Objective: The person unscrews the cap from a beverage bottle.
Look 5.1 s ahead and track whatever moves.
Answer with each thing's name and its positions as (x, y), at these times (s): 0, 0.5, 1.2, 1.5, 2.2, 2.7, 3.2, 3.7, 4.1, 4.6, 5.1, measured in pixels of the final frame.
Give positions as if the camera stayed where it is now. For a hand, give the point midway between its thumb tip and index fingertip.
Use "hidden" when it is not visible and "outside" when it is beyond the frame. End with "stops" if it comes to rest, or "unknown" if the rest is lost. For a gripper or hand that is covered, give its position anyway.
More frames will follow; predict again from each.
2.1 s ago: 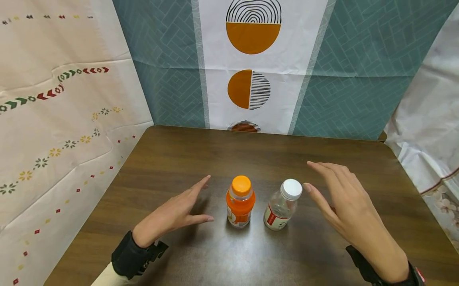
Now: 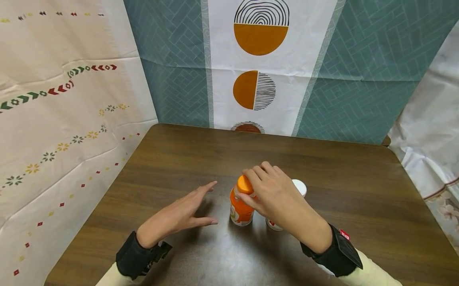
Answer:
orange-labeled juice bottle: (241, 207) (241, 209) (232, 214) (229, 214) (228, 209) (228, 204) (228, 205) (229, 207) (230, 211) (230, 218) (233, 226)
orange bottle cap: (245, 184) (248, 186) (244, 193) (243, 194) (243, 185) (245, 180) (245, 182) (246, 184) (248, 188) (250, 195) (253, 203)
left hand: (214, 201) (217, 203) (229, 210) (232, 211) (231, 211) (229, 207) (231, 209) (231, 211) (234, 215) (235, 222) (238, 229)
right hand: (240, 186) (242, 189) (236, 198) (235, 199) (242, 195) (240, 188) (241, 190) (244, 191) (245, 195) (249, 204) (254, 210)

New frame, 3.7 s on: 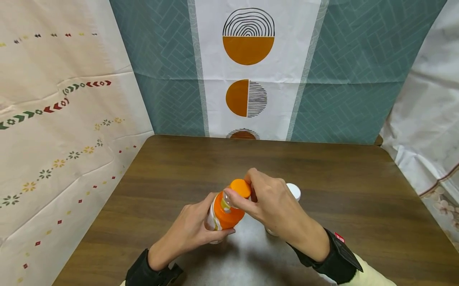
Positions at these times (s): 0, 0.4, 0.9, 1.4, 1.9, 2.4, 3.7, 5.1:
orange-labeled juice bottle: (225, 214) (227, 218) (227, 225) (229, 232) (228, 223) (228, 222) (231, 232) (230, 236)
orange bottle cap: (240, 189) (242, 192) (244, 199) (248, 206) (246, 199) (247, 200) (252, 212) (249, 218)
left hand: (227, 217) (229, 221) (230, 228) (233, 234) (232, 225) (231, 224) (237, 234) (235, 240)
right hand: (236, 195) (237, 199) (241, 207) (246, 212) (246, 205) (244, 208) (250, 217) (242, 222)

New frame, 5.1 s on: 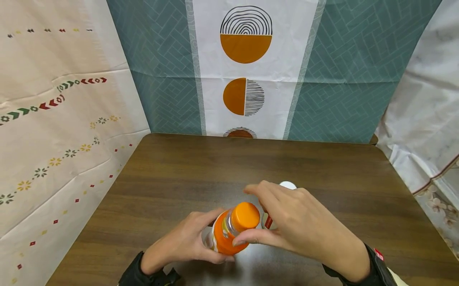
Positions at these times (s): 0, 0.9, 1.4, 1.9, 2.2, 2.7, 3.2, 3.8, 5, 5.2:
orange-labeled juice bottle: (227, 234) (226, 223) (224, 225) (226, 227) (226, 227) (228, 228) (228, 228) (228, 226) stops
orange bottle cap: (246, 216) (244, 203) (242, 204) (241, 207) (241, 210) (249, 207) (285, 192) (329, 186) (323, 214) (323, 215)
left hand: (232, 238) (229, 225) (229, 227) (228, 230) (229, 232) (230, 235) (230, 234) (229, 232) stops
right hand: (239, 220) (242, 204) (237, 207) (233, 214) (236, 215) (244, 211) (285, 196) (325, 190) (319, 216) (319, 218)

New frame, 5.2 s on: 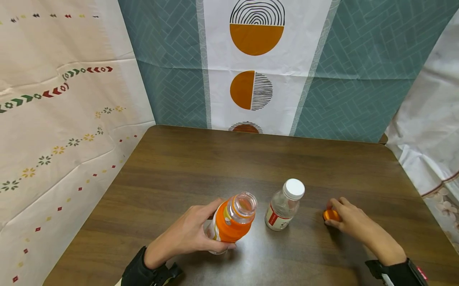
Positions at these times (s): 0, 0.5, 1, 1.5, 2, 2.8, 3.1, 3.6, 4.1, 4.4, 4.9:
orange-labeled juice bottle: (231, 222) (231, 221) (229, 222) (229, 223) (228, 224) (230, 223) (231, 224) (241, 236) (269, 246) (292, 254) (335, 250)
left hand: (231, 229) (232, 228) (231, 228) (231, 229) (230, 230) (233, 227) (234, 225) (240, 239) (243, 240) (243, 234) (244, 229)
right hand: (325, 217) (322, 215) (338, 200) (324, 198) (293, 209) (231, 225) (228, 225) (239, 233) (268, 240) (292, 247) (339, 246)

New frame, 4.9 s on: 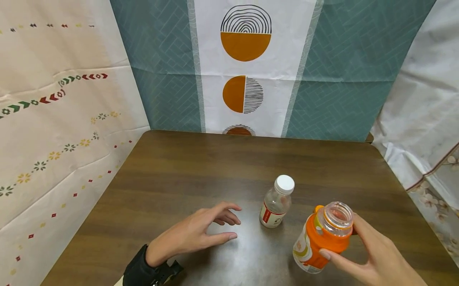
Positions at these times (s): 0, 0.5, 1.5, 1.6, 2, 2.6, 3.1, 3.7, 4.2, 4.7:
orange-labeled juice bottle: (323, 238) (347, 204) (322, 169) stops
left hand: (237, 223) (235, 222) (229, 217) (229, 217) (228, 217) (229, 217) (229, 218) stops
right hand: (327, 235) (353, 203) (330, 167) (329, 167) (328, 168) (327, 170) (343, 187) (325, 202) (289, 188) (275, 189)

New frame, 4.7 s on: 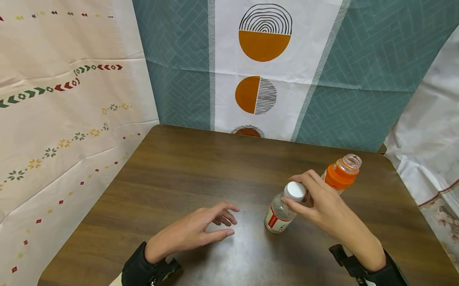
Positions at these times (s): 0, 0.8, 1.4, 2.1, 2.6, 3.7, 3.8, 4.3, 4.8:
clear bottle with red and white label: (282, 211) (279, 210) (263, 208) (244, 214) (241, 215) (239, 206) (239, 206) (239, 212) (239, 218)
white bottle cap: (295, 191) (297, 191) (286, 192) (268, 199) (263, 202) (265, 190) (265, 190) (263, 194) (266, 203)
left hand: (235, 222) (235, 223) (238, 218) (244, 217) (245, 220) (239, 209) (238, 209) (240, 215) (242, 222)
right hand: (287, 195) (287, 195) (275, 197) (255, 202) (250, 206) (264, 193) (263, 194) (260, 197) (262, 208)

